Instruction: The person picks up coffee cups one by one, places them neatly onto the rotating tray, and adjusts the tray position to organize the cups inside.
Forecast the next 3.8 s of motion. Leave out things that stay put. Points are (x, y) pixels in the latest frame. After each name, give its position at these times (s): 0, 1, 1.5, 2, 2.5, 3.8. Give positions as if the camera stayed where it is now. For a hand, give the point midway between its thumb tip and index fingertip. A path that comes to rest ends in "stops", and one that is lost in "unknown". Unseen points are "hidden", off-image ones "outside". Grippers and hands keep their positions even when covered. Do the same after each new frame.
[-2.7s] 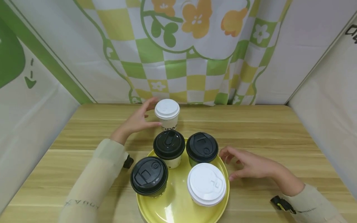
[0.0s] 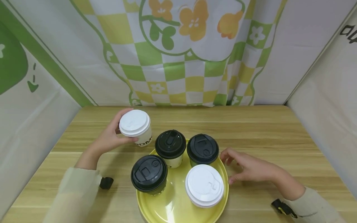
white paper coffee cup with white lid and black lettering: (137, 128) (129, 138) (125, 140) (124, 142) (125, 142) (121, 145)
left hand: (132, 124) (124, 134) (120, 136) (119, 138) (119, 139) (114, 141)
right hand: (217, 168) (217, 161) (206, 141) (202, 147) (205, 150) (215, 162)

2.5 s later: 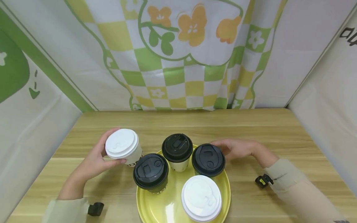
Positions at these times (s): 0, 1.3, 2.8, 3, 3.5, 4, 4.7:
white paper coffee cup with white lid and black lettering: (124, 147) (120, 150) (115, 161) (117, 163) (121, 168) (135, 177) (149, 187)
left hand: (119, 144) (114, 146) (108, 157) (109, 160) (115, 165) (129, 173) (144, 182)
right hand: (206, 155) (215, 167) (208, 155) (208, 157) (212, 160) stops

